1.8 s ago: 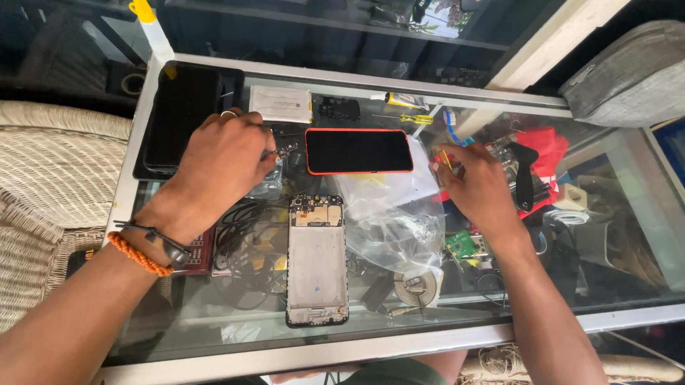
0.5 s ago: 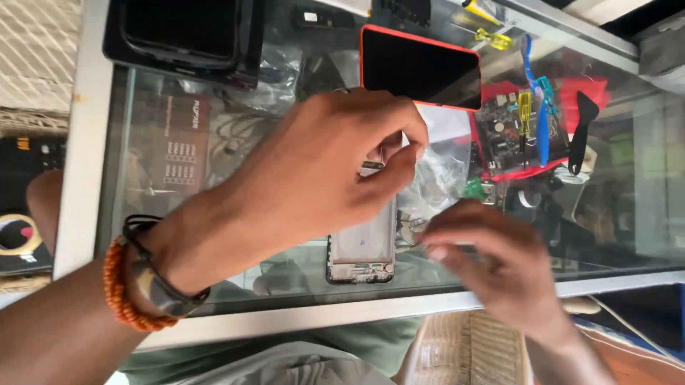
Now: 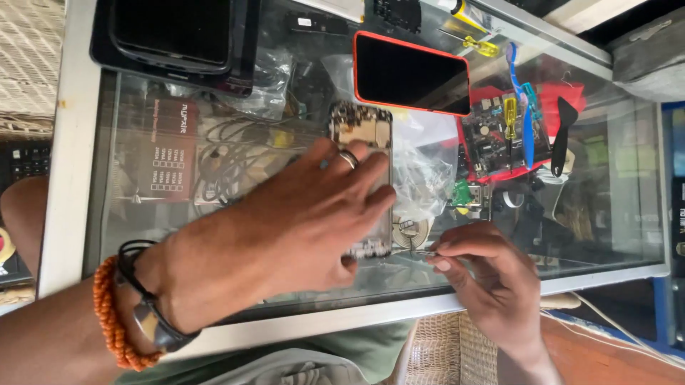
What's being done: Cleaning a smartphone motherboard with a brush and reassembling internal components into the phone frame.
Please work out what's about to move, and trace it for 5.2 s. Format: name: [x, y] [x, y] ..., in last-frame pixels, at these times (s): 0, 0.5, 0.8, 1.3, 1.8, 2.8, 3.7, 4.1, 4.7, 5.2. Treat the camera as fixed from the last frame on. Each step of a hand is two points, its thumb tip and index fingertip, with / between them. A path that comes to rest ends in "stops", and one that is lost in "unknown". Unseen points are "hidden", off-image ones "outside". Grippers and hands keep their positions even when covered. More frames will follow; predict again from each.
red phone back cover: [412, 74] [412, 74] [412, 74] [412, 74] [412, 74] [412, 74] [412, 74] [418, 68] [442, 77] [450, 27]
phone screen panel, black with white back: [412, 74] [412, 74] [412, 74] [412, 74] [412, 74] [412, 74] [412, 74] [417, 68] [437, 77] [444, 39]
small charging port circuit board: [420, 252] [376, 238] [365, 237] [361, 240] [351, 241] [356, 242] [364, 234] stops
left hand: [343, 267]/[370, 195] [338, 261]/[363, 189] [338, 254]/[360, 197] [340, 255]/[356, 198] [338, 254]/[354, 199] [340, 252]/[353, 200] [359, 262]/[360, 197] [383, 197]/[378, 173] [388, 78]/outside [403, 78]/outside
right hand: [439, 268]/[444, 251] [399, 241]/[396, 229] [382, 253]/[382, 227] [377, 256]/[378, 231] [375, 256]/[375, 241] [366, 255]/[369, 235] [460, 136]/[463, 99] [448, 114]/[449, 49] [476, 130]/[501, 54] [503, 97]/[540, 18]

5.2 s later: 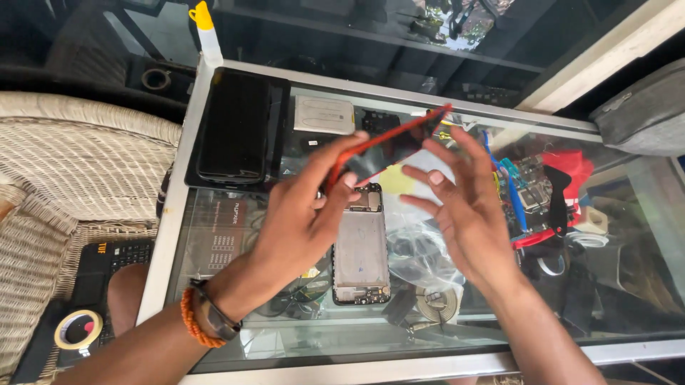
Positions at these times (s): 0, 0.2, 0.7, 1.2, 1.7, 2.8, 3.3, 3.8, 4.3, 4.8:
red phone back cover: [387, 144] [416, 160] [410, 174] [405, 161] [233, 202] [225, 276] [242, 266] stops
phone screen panel, black with white back: [394, 149] [398, 159] [407, 181] [415, 199] [452, 171] [450, 178] [427, 187] [421, 191] [442, 176] [535, 142]
left hand: [352, 180]/[361, 137] [363, 207]/[401, 178] [402, 245]/[397, 201] [384, 218]/[375, 167] [188, 254]/[216, 204] [216, 361]/[200, 273] [293, 296]/[292, 226] [386, 202]/[390, 194] [374, 201]/[390, 181] [341, 188]/[362, 181]
right hand: [435, 181]/[449, 131] [456, 166]/[434, 131] [467, 166]/[428, 159] [440, 180]/[422, 155] [480, 167]/[471, 137] [478, 175]/[468, 143] [450, 180]/[437, 148] [445, 187]/[432, 157] [461, 178]/[455, 151] [554, 134]/[565, 112]

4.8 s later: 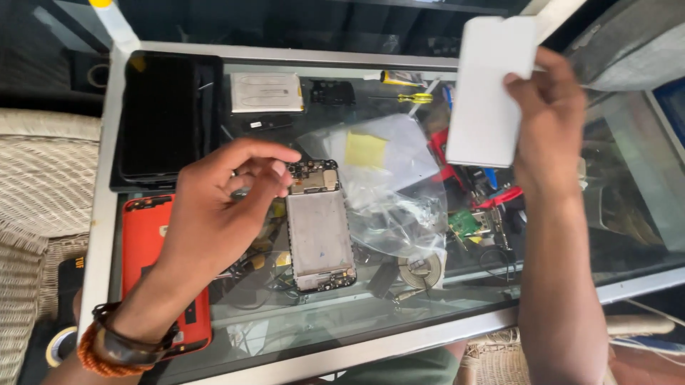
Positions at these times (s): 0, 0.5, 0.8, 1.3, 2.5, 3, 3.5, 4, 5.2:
phone screen panel, black with white back: [491, 92] [413, 103] [360, 120] [359, 135] [376, 140] [364, 128] [381, 128] stops
white phone battery: [267, 92] [267, 92] [267, 92] [267, 92] [286, 39] [292, 67] [303, 125] [323, 221] [323, 233]
left hand: [275, 174]/[297, 162] [269, 171]/[289, 163] [250, 152]/[267, 148] [255, 124]/[270, 98] [260, 60]/[263, 58] [271, 65]/[270, 72] [288, 128]/[297, 101] [314, 224]/[295, 142] [305, 310]/[308, 183]
right hand: [510, 80]/[521, 53] [434, 104]/[443, 91] [392, 124]/[379, 121] [382, 144]/[360, 142] [378, 165]/[362, 151] [379, 141]/[372, 135] [410, 123]/[399, 114] [345, 203]/[335, 177] [335, 215]/[340, 197]

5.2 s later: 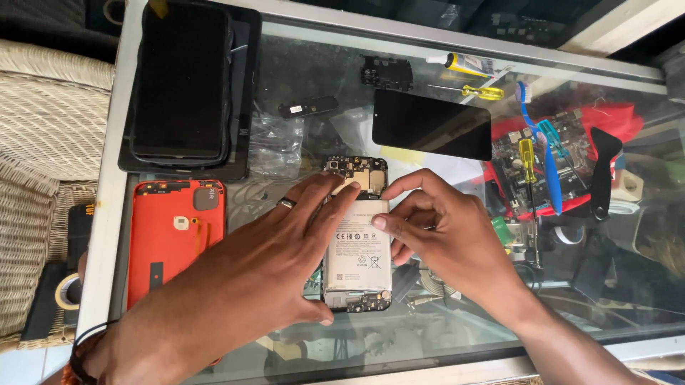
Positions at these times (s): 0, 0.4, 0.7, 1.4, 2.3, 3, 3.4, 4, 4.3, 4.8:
left hand: [326, 328]/[351, 189] [327, 328]/[337, 232] [346, 303]/[337, 230] [346, 287]/[344, 206] [337, 282]/[342, 207] [337, 282]/[342, 207] [337, 280]/[342, 208] [337, 282]/[342, 208] [347, 287]/[344, 204] [353, 281]/[349, 202]
right hand: [375, 227]/[383, 206] [371, 228]/[376, 221] [388, 217]/[388, 201] [377, 210]/[370, 195] [368, 200]/[363, 193] [366, 202]/[364, 193] [368, 200]/[363, 193] [371, 199]/[366, 192] [368, 202]/[360, 195] [377, 197]/[373, 190]

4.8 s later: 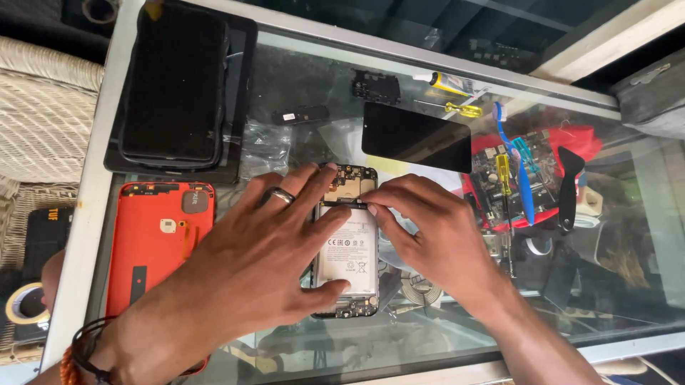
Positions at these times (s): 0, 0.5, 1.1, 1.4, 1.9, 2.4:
left hand: [344, 289]/[342, 211] [345, 288]/[343, 211] [351, 266]/[339, 183] [348, 263]/[338, 179] [352, 261]/[341, 182] [381, 281]/[388, 249]
right hand: [370, 206]/[366, 200] [373, 206]/[367, 200] [373, 214]/[364, 203] [375, 214]/[365, 203] [376, 213]/[366, 204] [380, 218]/[366, 203]

